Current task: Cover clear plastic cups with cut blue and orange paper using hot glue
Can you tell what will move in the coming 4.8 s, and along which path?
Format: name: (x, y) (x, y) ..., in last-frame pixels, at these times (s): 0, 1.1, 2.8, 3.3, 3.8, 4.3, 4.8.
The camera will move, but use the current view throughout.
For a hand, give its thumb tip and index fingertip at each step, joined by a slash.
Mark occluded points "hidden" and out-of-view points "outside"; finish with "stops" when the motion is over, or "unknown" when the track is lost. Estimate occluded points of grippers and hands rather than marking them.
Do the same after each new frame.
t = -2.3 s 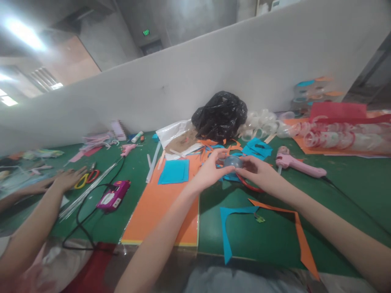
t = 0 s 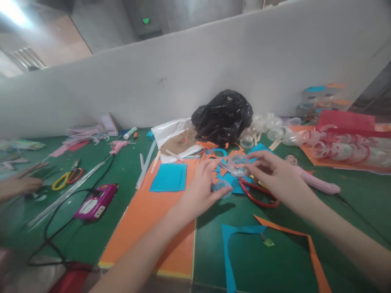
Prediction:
clear plastic cup: (238, 165) (210, 171) (207, 168) stops
pink hot glue gun: (310, 178) hidden hidden (267, 184) stops
left hand: (230, 188)/(222, 160) (215, 173)/(208, 155) (215, 173)/(206, 151) stops

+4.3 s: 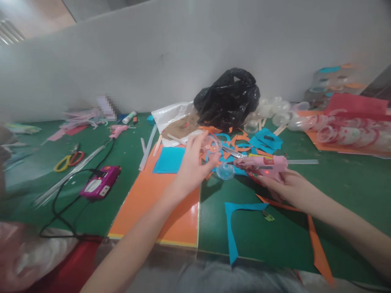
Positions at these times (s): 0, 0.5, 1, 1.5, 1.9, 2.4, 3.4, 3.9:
pink hot glue gun: (271, 166) (271, 166) (278, 165) (276, 166) (275, 166) (279, 164) (274, 168) (274, 168)
right hand: (254, 177)/(277, 193) (254, 177)/(277, 194) (258, 174)/(281, 197) (260, 178)/(282, 194) (260, 177)/(282, 195) (261, 177)/(286, 197) (260, 180)/(285, 198) (260, 181)/(279, 196)

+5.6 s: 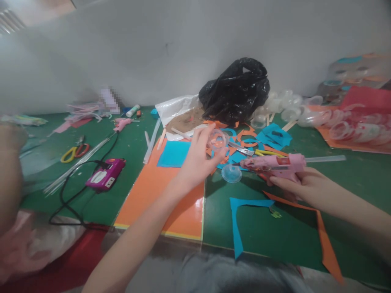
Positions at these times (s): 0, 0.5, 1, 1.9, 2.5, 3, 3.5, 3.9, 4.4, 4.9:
clear plastic cup: (218, 143) (217, 143) (218, 143) (218, 143) (235, 159) (235, 162) stops
pink hot glue gun: (283, 165) (280, 166) (280, 165) (290, 160) (315, 140) (318, 138) (316, 140) (314, 142) (312, 145) hidden
left hand: (229, 150)/(218, 126) (229, 150)/(219, 126) (230, 151)/(219, 126) (230, 150)/(219, 128) (243, 175)/(242, 151) (241, 172)/(241, 153) (240, 173)/(240, 153) (238, 172)/(240, 153) (239, 173)/(240, 154) (239, 180)/(239, 150)
right hand: (268, 177)/(288, 195) (267, 178)/(285, 193) (265, 178)/(287, 196) (270, 172)/(294, 196) (296, 148)/(288, 144) (299, 147)/(289, 133) (297, 147)/(289, 132) unknown

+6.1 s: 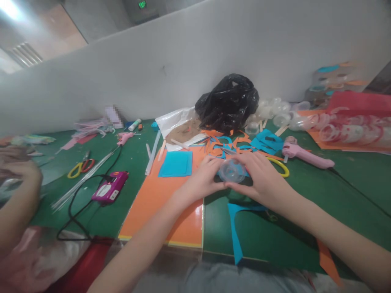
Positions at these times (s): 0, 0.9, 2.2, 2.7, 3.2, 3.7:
left hand: (235, 186)/(232, 170) (229, 179)/(229, 166) (234, 184)/(234, 171) stops
right hand: (227, 181)/(227, 160) (228, 178)/(228, 159) (231, 178)/(231, 148) (235, 171)/(224, 159) (234, 171)/(223, 161) (236, 168)/(226, 158)

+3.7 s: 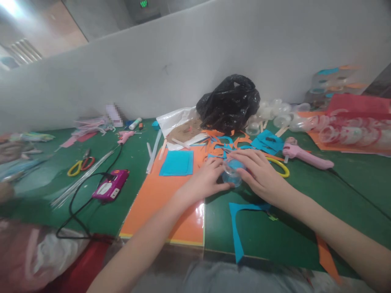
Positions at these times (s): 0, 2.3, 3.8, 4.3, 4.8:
clear plastic cup: hidden hidden (192, 124) (194, 122) (189, 114)
left hand: (236, 187)/(233, 175) (232, 183)/(226, 169) stops

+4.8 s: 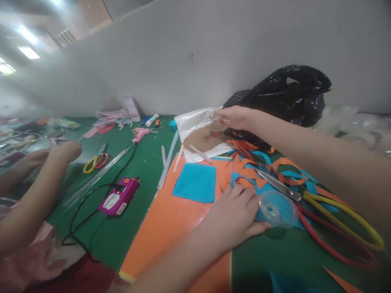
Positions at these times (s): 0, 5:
clear plastic cup: (279, 208) (271, 202)
left hand: (275, 229)/(260, 204) (250, 211)/(241, 186)

